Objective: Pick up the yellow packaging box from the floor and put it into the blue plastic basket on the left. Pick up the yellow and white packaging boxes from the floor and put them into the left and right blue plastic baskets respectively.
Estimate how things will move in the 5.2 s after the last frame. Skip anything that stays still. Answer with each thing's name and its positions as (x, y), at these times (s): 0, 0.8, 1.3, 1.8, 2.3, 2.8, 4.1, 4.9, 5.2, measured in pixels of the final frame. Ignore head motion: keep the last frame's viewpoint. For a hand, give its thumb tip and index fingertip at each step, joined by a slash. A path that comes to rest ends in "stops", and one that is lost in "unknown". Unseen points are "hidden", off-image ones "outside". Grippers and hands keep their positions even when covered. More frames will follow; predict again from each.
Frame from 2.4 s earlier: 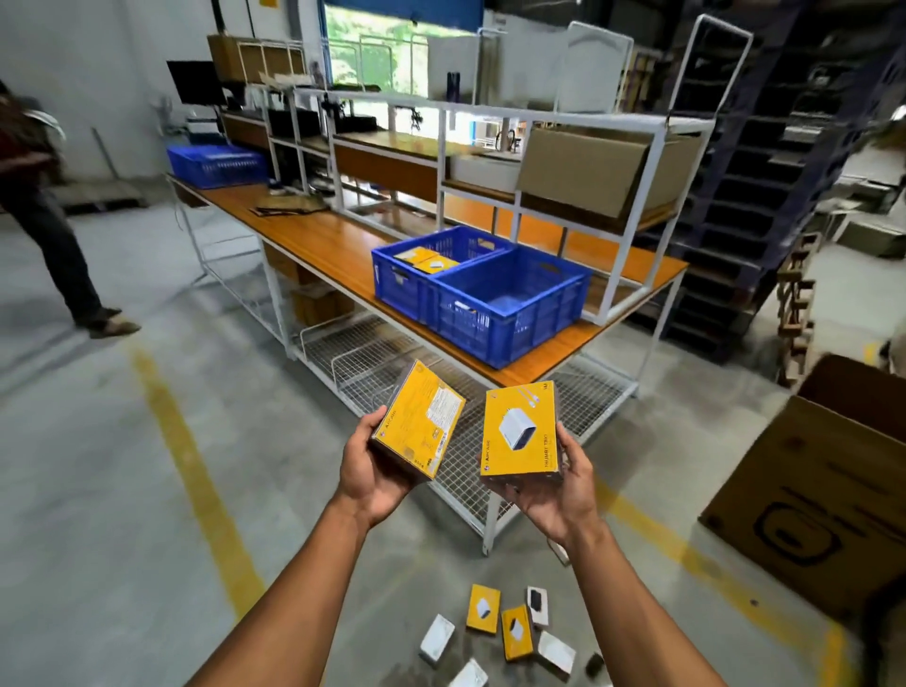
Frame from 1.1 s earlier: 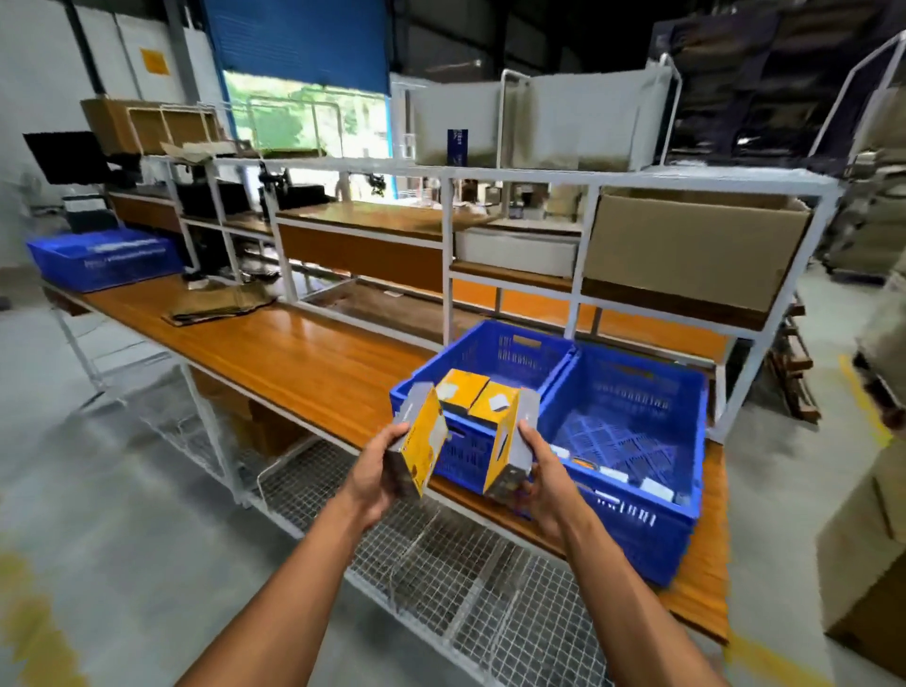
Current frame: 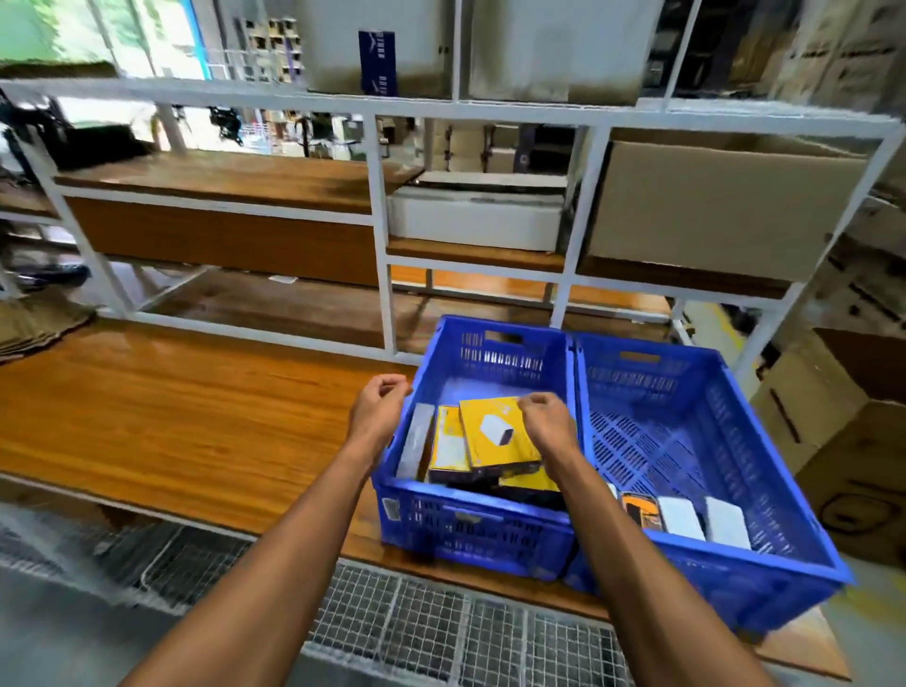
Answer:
left hand: (404, 383)/(407, 381) (624, 626)/(639, 635) outside outside outside outside outside outside outside
right hand: (523, 398)/(522, 400) outside outside unknown

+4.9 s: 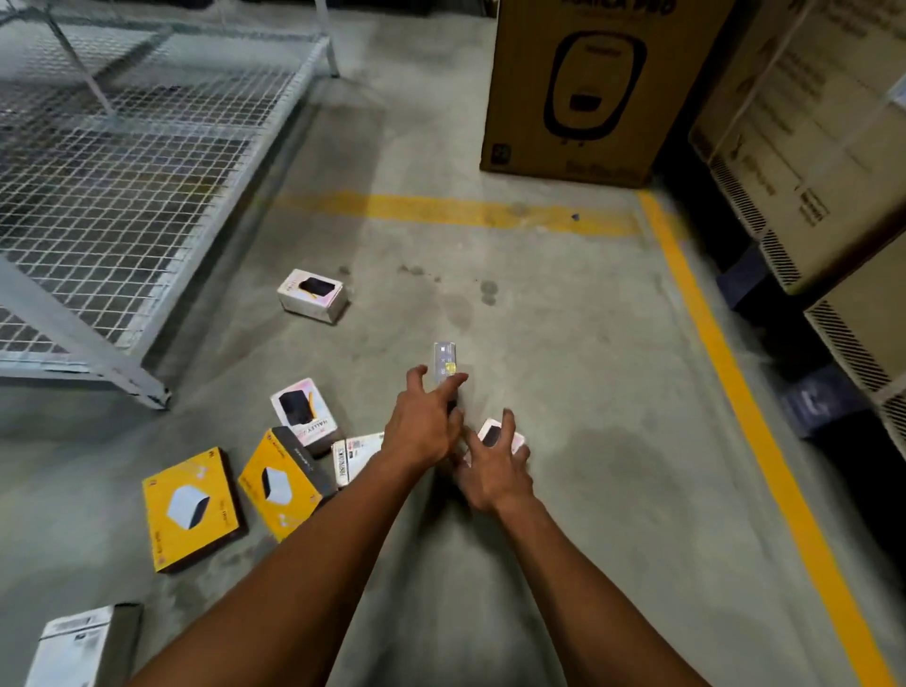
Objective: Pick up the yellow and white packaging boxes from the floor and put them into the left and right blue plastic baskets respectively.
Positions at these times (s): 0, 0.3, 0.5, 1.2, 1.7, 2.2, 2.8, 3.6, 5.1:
yellow packaging box: (446, 368) (435, 376) (447, 402) (336, 319) hidden hidden hidden hidden hidden
white and orange 65W box: (498, 439) (511, 451) (506, 469) (531, 365) hidden hidden hidden hidden hidden
left hand: (457, 409)/(460, 376) (448, 414)/(443, 403) (436, 409)/(439, 394) (222, 269)/(272, 288) unknown
right hand: (455, 457)/(462, 427) (487, 487)/(491, 453) (496, 500)/(511, 438) (581, 349)/(523, 346) unknown

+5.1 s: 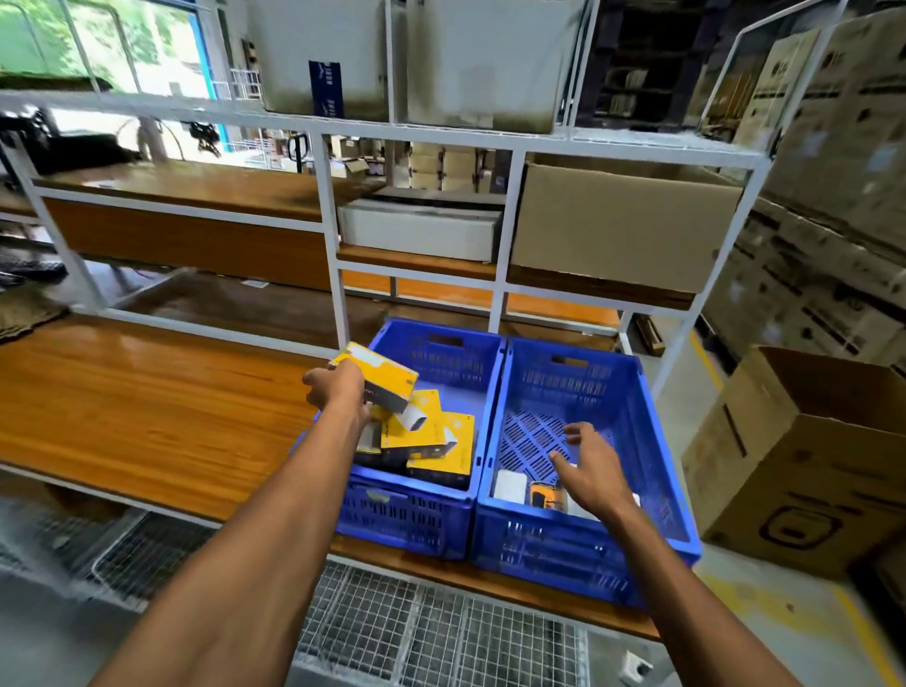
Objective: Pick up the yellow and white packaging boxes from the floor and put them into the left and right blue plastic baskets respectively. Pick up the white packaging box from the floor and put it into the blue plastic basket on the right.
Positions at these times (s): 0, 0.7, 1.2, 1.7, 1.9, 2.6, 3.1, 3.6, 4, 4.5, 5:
left hand: (348, 371)/(331, 369) (395, 404)/(406, 399) (556, 517)/(574, 519) outside outside outside outside outside outside outside outside
right hand: (551, 452)/(568, 432) (530, 456)/(538, 438) (630, 539)/(626, 524) outside outside outside outside outside outside outside outside

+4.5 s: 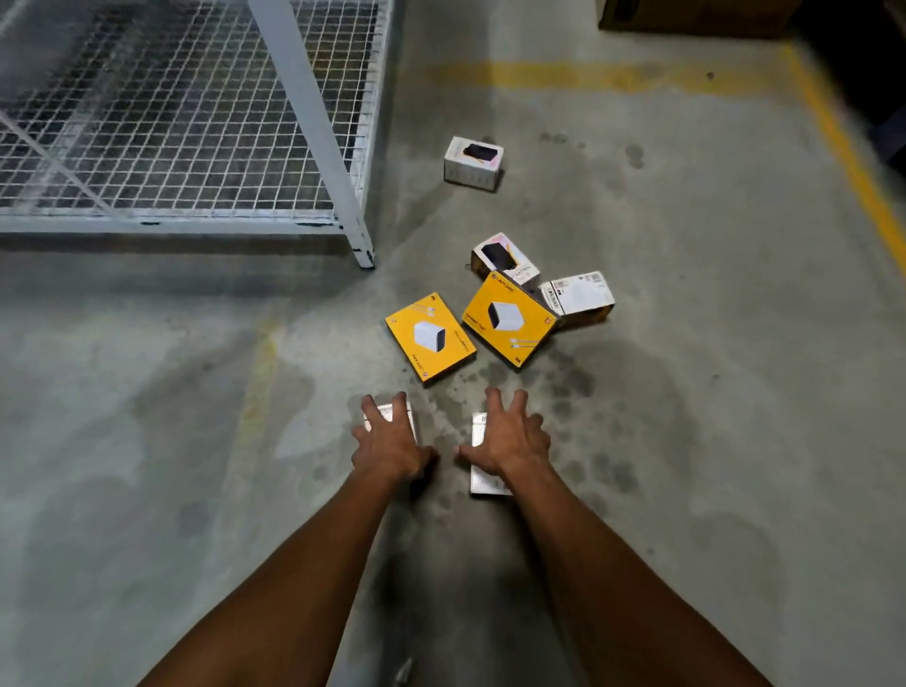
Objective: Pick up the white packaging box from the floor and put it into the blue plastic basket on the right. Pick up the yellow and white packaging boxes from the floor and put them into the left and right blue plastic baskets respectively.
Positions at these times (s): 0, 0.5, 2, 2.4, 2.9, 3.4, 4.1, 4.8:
white and orange 65W box: (490, 453) (511, 448) hidden hidden hidden hidden hidden hidden
left hand: (439, 455)/(406, 400) (418, 448)/(378, 379) unknown
right hand: (457, 452)/(490, 399) (475, 436)/(507, 394) unknown

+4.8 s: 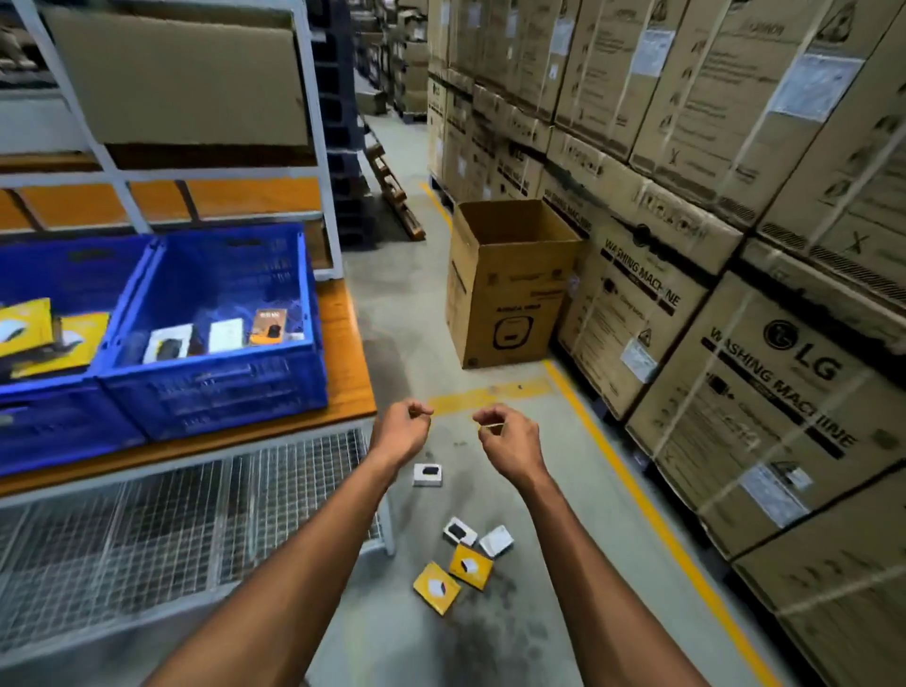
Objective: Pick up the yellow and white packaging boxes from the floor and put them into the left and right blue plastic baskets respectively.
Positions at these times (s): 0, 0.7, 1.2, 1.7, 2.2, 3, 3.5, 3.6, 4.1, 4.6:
yellow packaging box: (470, 567) (470, 567) (470, 567) (470, 567) (470, 567) (470, 567) (475, 573) (474, 572) (468, 547) (475, 528)
white and orange 65W box: (495, 541) (495, 541) (495, 541) (495, 541) (495, 541) (495, 541) (489, 549) (487, 542) (503, 526) (524, 498)
left hand: (427, 419)/(433, 421) (473, 522)/(478, 517) (503, 530)/(510, 524) (534, 514)/(532, 505) (508, 546)/(496, 530) (478, 566)/(481, 545) (471, 567)/(474, 548) (471, 569)/(471, 553) (469, 547)/(456, 550) (476, 524)/(463, 536)
right hand: (487, 433)/(475, 424) (554, 529)/(541, 516) (573, 509)/(560, 497) (591, 483)/(580, 474) (541, 526)/(530, 516) (503, 547)/(486, 531) (497, 549)/(482, 544) (497, 548)/(481, 535) (501, 531)/(509, 507) (526, 498)/(535, 473)

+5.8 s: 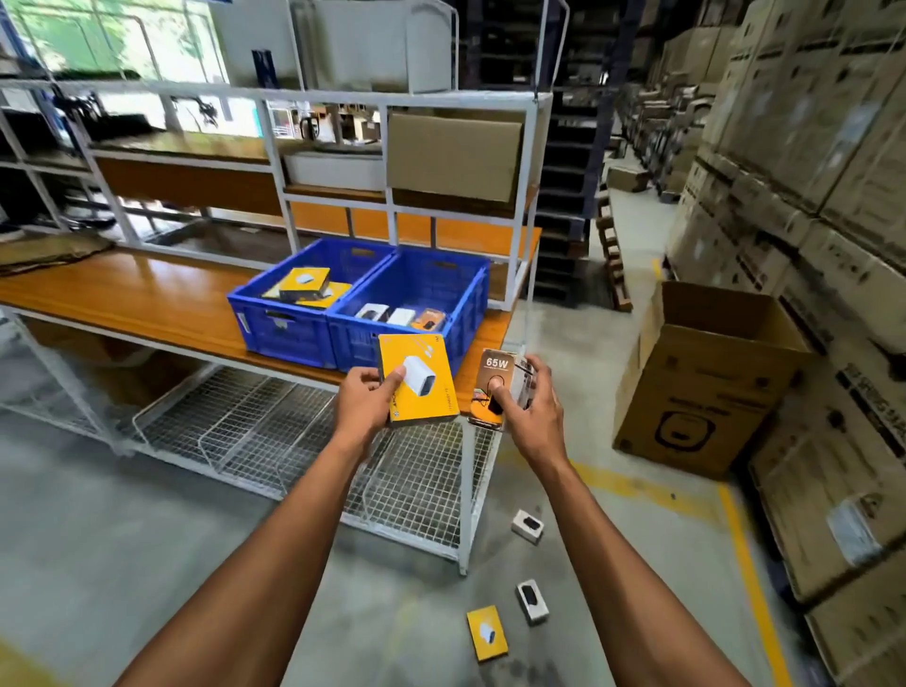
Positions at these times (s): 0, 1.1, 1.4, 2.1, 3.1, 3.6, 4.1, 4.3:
yellow packaging box: (418, 377) (331, 274) (318, 254) (292, 247) (327, 251) hidden hidden hidden
white and orange 65W box: (500, 388) (420, 290) (384, 308) stops
left hand: (404, 366)/(382, 378) (320, 263)/(309, 277) (307, 243)/(298, 257) (282, 232)/(280, 244) (316, 285)/(319, 287) (397, 386)/(399, 390) (469, 483)/(471, 490) (491, 498)/(494, 505)
right hand: (495, 380)/(526, 354) (404, 265)/(430, 265) (388, 257)/(399, 276) (361, 261)/(363, 265) (344, 291)/(345, 292) (424, 398)/(427, 398) (525, 562)/(529, 555) (542, 589)/(546, 577)

